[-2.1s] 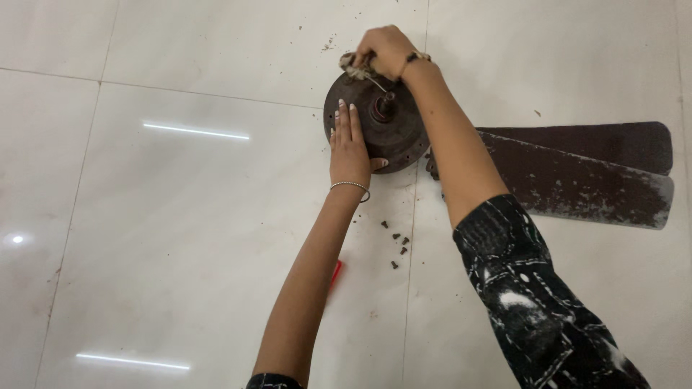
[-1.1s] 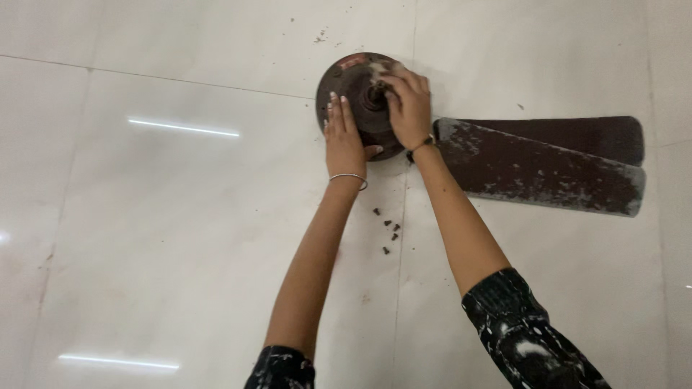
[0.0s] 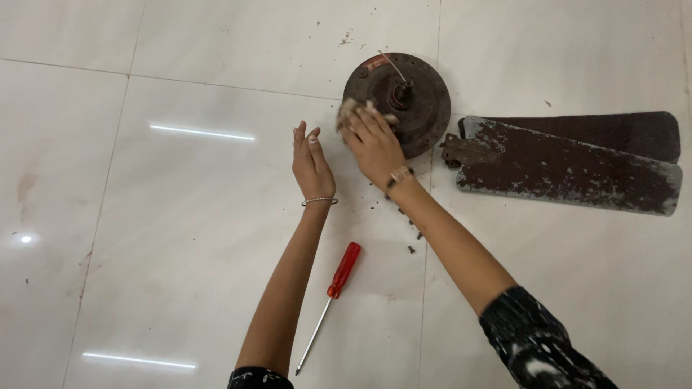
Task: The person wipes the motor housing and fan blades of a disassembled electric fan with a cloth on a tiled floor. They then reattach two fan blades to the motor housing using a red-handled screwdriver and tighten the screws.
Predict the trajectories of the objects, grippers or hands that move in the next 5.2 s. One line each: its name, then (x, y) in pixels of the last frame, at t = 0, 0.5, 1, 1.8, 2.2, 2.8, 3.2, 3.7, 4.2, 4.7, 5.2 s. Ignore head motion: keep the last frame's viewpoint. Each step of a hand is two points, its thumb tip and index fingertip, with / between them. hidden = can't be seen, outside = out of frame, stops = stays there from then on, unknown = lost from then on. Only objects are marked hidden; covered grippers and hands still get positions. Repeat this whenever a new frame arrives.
brown patterned cloth: (353, 111) (385, 140) (362, 55) (388, 61) (429, 114) (433, 72) (419, 138) (388, 67) (381, 105) (366, 99) (418, 51)
left hand: (313, 136)/(322, 127) (323, 136)/(328, 124) (333, 133)/(331, 116) (324, 136)/(321, 120) (398, 143)/(367, 103) (401, 139)/(371, 99) (395, 139)/(371, 101) (401, 146)/(370, 102) (357, 127)/(341, 101) (331, 132)/(315, 110) (412, 146)/(372, 100)
right hand: (354, 138)/(345, 126) (387, 162)/(373, 151) (358, 66)/(369, 48) (361, 76)/(361, 56) (422, 135)/(418, 111) (424, 96)/(430, 64) (425, 151)/(423, 125) (400, 74)/(380, 54) (357, 138)/(352, 114) (349, 137)/(343, 118) (415, 80)/(413, 57)

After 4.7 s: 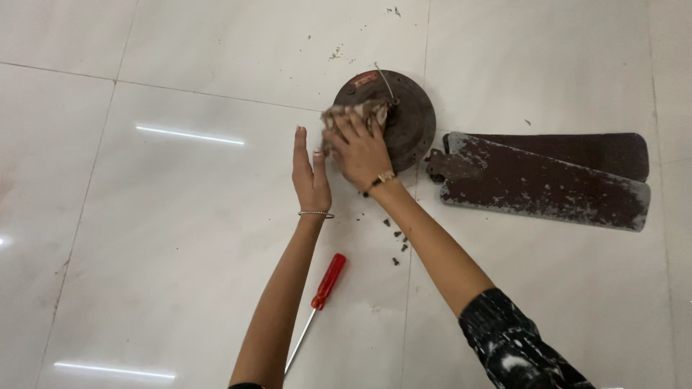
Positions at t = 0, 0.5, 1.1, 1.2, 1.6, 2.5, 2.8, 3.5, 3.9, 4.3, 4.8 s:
brown patterned cloth: (353, 117) (401, 75) (404, 52) (368, 104) (376, 84) (350, 79) (414, 136) (432, 128) (486, 193) (507, 201) (537, 180)
brown fan blade with heavily chipped paint: (543, 183) (543, 183) (543, 183) (543, 183) (543, 183) (543, 183) (543, 183) (543, 183) (534, 192) (517, 181) (561, 178)
left hand: (317, 148)/(302, 126) (395, 163)/(357, 118) (397, 166)/(355, 117) (396, 164)/(355, 120) (397, 165)/(353, 117) (332, 142)/(319, 123) (381, 147)/(359, 121) (405, 170)/(365, 128) (449, 199)/(435, 169) (455, 197)/(434, 197) (514, 191)/(514, 180)
right hand: (334, 152)/(329, 134) (398, 102)/(396, 80) (402, 63)/(389, 51) (376, 71)/(355, 86) (392, 85)/(386, 73) (343, 94)/(337, 70) (401, 173)/(394, 157) (421, 147)/(427, 122) (506, 183)/(495, 169) (513, 218)/(516, 192) (536, 195)/(550, 175)

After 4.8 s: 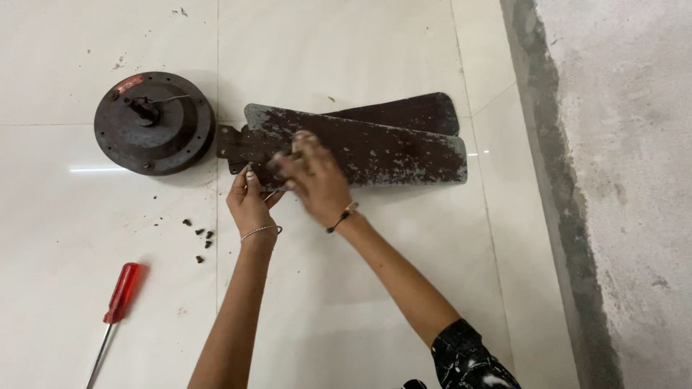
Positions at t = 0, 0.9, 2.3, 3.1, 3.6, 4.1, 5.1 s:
brown patterned cloth: (293, 157) (454, 150) (352, 168) (220, 238) (232, 208) (409, 212) (279, 225)
brown fan blade with heavily chipped paint: (353, 150) (338, 160) (311, 181) (314, 194) (324, 202) (314, 227) (325, 222)
left hand: (250, 172)/(259, 160) (233, 182)/(241, 168) (213, 215)/(216, 196) (195, 230)/(229, 216) (228, 247)/(222, 222) (218, 255)/(210, 232) (212, 236)/(214, 216)
right hand: (303, 171)/(299, 150) (445, 144)/(451, 126) (349, 175)/(362, 156) (244, 244)/(229, 229) (256, 203)/(247, 191) (410, 201)/(412, 196) (278, 246)/(274, 223)

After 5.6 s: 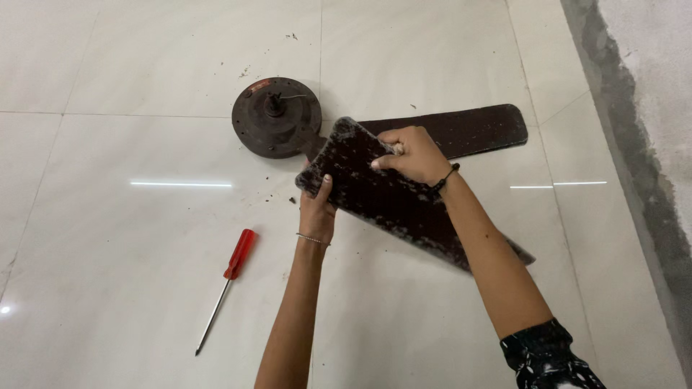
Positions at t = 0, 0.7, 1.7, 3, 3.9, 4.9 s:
brown patterned cloth: (396, 148) (468, 217) (484, 230) stops
brown fan blade with heavily chipped paint: (405, 202) (365, 199) (366, 238) (336, 246) (357, 250) (359, 254)
left hand: (329, 176)/(322, 164) (278, 186)/(299, 167) (286, 174)/(294, 155) (279, 196)/(277, 193) (292, 179)/(292, 194) (291, 178)/(291, 192)
right hand: (375, 167)/(375, 153) (462, 225)/(479, 211) (376, 208)/(377, 210) (311, 199)/(310, 178) (326, 144)/(325, 140) (301, 136)/(298, 135)

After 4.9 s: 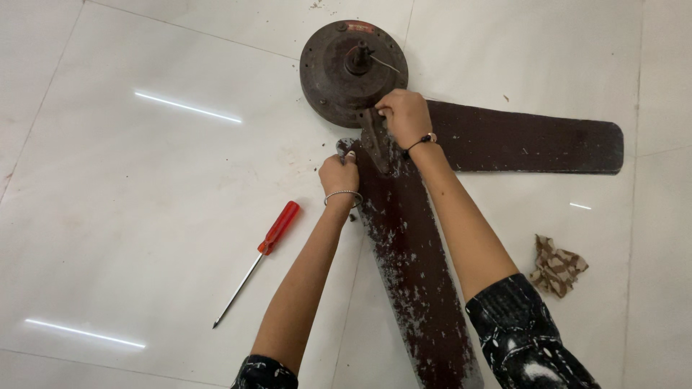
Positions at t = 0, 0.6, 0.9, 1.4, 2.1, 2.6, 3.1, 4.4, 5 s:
brown fan blade with heavily chipped paint: (412, 259) (417, 258) (419, 259) (420, 261) (422, 260) (418, 256) (408, 243) (425, 255) (427, 257)
right hand: (383, 107)/(379, 104) (377, 109)/(381, 107) (373, 109)/(384, 106) (372, 106)/(384, 106) (373, 110)/(386, 115) (370, 105)/(384, 104) (352, 227)/(352, 221) (360, 112)/(360, 112) (360, 118)/(366, 114)

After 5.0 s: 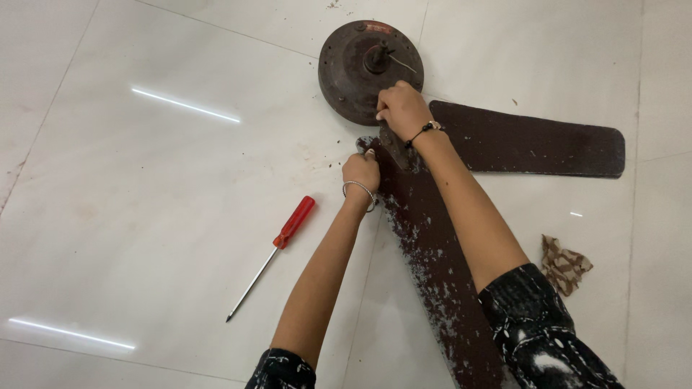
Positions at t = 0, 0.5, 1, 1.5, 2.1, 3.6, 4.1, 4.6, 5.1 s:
brown fan blade with heavily chipped paint: (440, 254) (439, 255) (435, 254) (433, 255) (421, 250) (444, 274) stops
red-handled screwdriver: (276, 250) (276, 250) (276, 250) (276, 250) (276, 250) (488, 44) (473, 50) (473, 51) (479, 49)
left hand: (370, 149)/(368, 165) (371, 149)/(368, 165) (369, 149)/(366, 165) (369, 149)/(366, 164) (367, 149)/(362, 163) (515, 57)/(518, 17) (504, 65)/(504, 30) (512, 66)/(512, 24) (523, 60)/(510, 25)
right hand: (378, 115)/(384, 112) (378, 113)/(383, 107) (374, 109)/(386, 109) (375, 111)/(385, 109) (402, 177)/(411, 158) (453, 64)/(458, 75) (443, 74)/(447, 83) (442, 73)/(448, 77) (436, 72)/(445, 71)

